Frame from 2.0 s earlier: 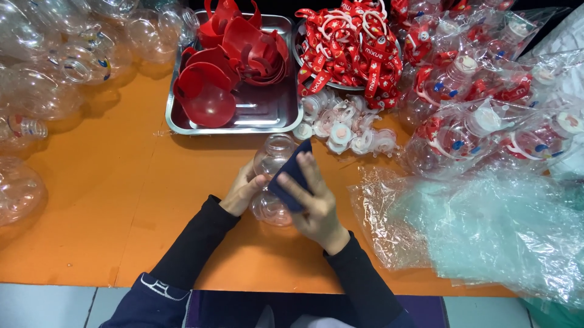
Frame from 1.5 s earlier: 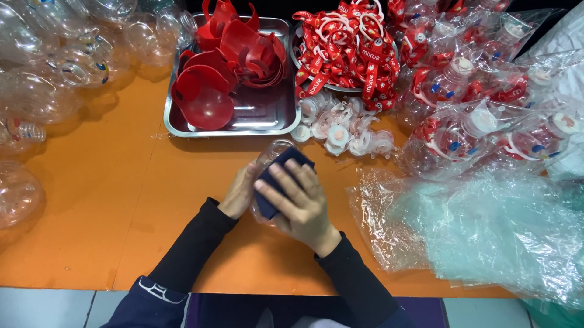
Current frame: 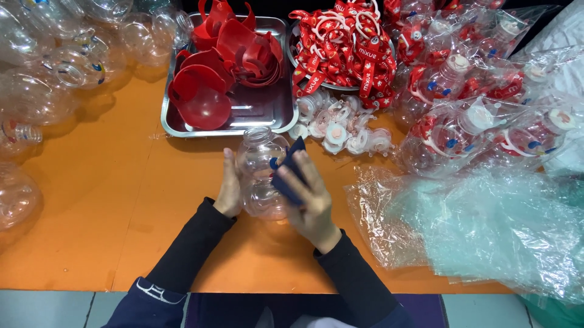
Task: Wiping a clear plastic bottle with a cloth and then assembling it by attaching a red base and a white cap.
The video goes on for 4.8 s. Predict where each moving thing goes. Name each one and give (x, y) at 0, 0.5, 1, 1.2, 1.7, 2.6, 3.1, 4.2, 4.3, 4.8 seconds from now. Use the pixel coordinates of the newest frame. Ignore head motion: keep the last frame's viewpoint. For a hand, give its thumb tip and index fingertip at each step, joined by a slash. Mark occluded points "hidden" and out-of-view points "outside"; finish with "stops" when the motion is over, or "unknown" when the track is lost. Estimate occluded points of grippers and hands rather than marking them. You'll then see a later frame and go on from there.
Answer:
clear snowman-shaped plastic bottle: (264, 175) (270, 173) (269, 171) (272, 174) (271, 178) (267, 179) (266, 178) (271, 184) stops
dark blue cloth: (289, 173) (267, 194) (271, 192) (262, 199) (308, 176) (304, 172) (279, 180) (302, 175) (304, 171) (292, 158)
left hand: (227, 149)/(276, 150) (235, 157)/(275, 153) (234, 155)/(270, 148) (262, 154)/(282, 152) (235, 143)/(274, 147) (249, 158)/(269, 140) (247, 164)/(272, 148) (249, 161)/(273, 156) (248, 162)/(273, 157) (254, 169)/(277, 158)
right hand: (284, 192)/(278, 169) (253, 210)/(244, 193) (258, 212)/(251, 189) (252, 218)/(241, 196) (304, 181)/(304, 154) (300, 175)/(293, 170) (274, 200)/(259, 185) (300, 189)/(286, 179) (305, 182)/(293, 173) (277, 162)/(280, 132)

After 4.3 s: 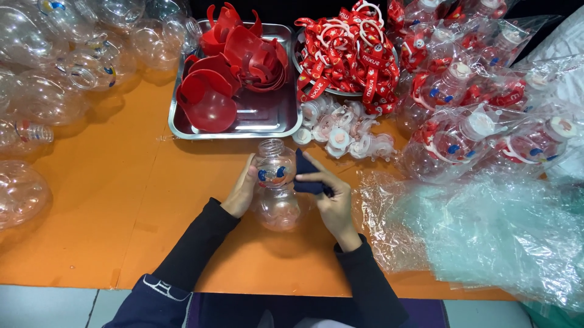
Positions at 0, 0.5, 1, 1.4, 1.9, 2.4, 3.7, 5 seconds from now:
dark blue cloth: (308, 175) (297, 161) (309, 165) (284, 172) (288, 165) (301, 169) (294, 181) (283, 193)
left hand: (253, 166)/(278, 161) (259, 172)/(281, 162) (264, 181)/(275, 165) (261, 174)/(275, 159) (250, 166)/(271, 160) (249, 158)/(279, 153) (234, 147)/(275, 149) (247, 150)/(266, 142)
right hand: (309, 186)/(297, 176) (281, 165)/(285, 136) (304, 166)/(297, 143) (265, 195)/(257, 174) (277, 182)/(270, 160) (291, 175)/(282, 155) (285, 196)/(290, 175) (261, 213)/(262, 193)

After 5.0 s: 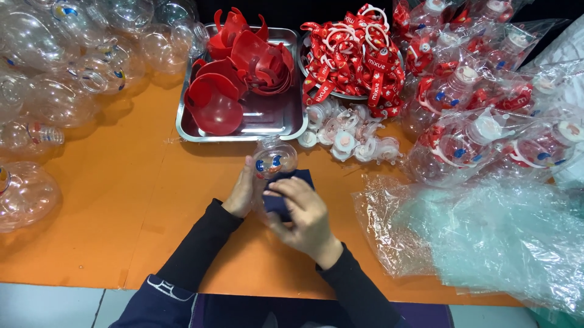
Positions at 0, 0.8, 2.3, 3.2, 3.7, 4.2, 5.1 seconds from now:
dark blue cloth: (288, 193) (285, 191) (289, 185) (315, 175) (279, 173) (287, 163) (309, 157)
right hand: (266, 212)/(267, 193) (263, 214)/(259, 191) (278, 197)/(289, 182) (306, 179)/(311, 179) (276, 197)/(256, 173) (284, 176)/(277, 149) (304, 162)/(299, 177)

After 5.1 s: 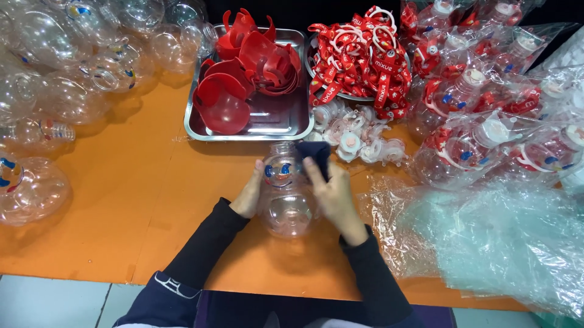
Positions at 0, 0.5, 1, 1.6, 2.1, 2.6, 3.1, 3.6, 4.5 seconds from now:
dark blue cloth: (316, 158) (287, 169) (315, 154) (313, 154) (303, 162) (292, 160) (316, 158) (297, 162) (321, 173)
right hand: (311, 163)/(305, 178) (282, 195)/(263, 173) (313, 160)/(306, 177) (312, 156)/(307, 178) (296, 170)/(290, 160) (292, 177)/(281, 157) (318, 162)/(308, 179) (295, 178)/(285, 160) (320, 178)/(315, 203)

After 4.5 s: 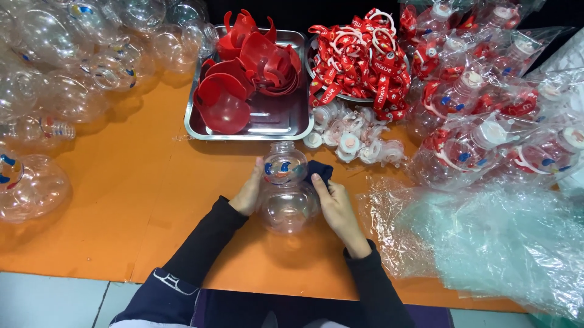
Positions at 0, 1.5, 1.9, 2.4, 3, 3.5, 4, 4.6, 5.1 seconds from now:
clear snowman-shaped plastic bottle: (287, 187) (283, 180) (281, 181) (281, 175) (279, 168) (281, 173) (287, 170) (285, 172) (282, 185)
dark blue cloth: (319, 173) (290, 198) (307, 187) (315, 171) (315, 173) (315, 169) (292, 188) (288, 193) (318, 182)
left hand: (260, 151)/(283, 149) (258, 154)/(274, 139) (259, 155)/(270, 141) (265, 157)/(265, 135) (255, 153)/(259, 134) (260, 155)/(263, 134) (267, 158)/(268, 136) (262, 157)/(270, 134) (247, 157)/(277, 148)
right hand: (318, 179)/(314, 203) (277, 220)/(264, 200) (285, 208)/(284, 184) (309, 186)/(304, 166) (305, 192)/(301, 170) (310, 184)/(307, 163) (277, 209)/(267, 194) (272, 217)/(262, 202) (321, 188)/(307, 193)

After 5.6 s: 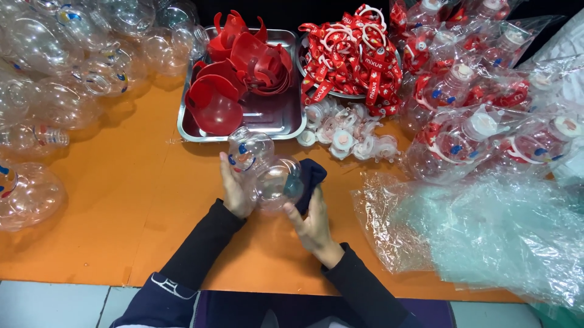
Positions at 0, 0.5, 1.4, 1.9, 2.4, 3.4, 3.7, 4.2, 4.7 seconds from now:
clear snowman-shaped plastic bottle: (266, 171) (275, 164) (273, 166) (273, 167) (273, 177) (272, 173) (262, 163) (269, 160) (282, 180)
dark blue cloth: (308, 181) (304, 184) (288, 189) (316, 169) (297, 186) (297, 185) (285, 198) (283, 195) (308, 176)
left hand: (221, 153)/(256, 139) (276, 163)/(272, 151) (275, 162)/(275, 149) (267, 164)/(270, 146) (278, 178)/(282, 157) (265, 172)/(278, 150) (232, 147)/(269, 145) (242, 152)/(279, 149) (281, 181)/(280, 158)
right hand: (285, 206)/(304, 175) (286, 205)/(293, 184) (277, 214)/(266, 199) (317, 185)/(312, 166) (294, 207)/(280, 189) (291, 210)/(278, 190) (279, 222)/(266, 206) (275, 219)/(265, 204) (312, 192)/(303, 162)

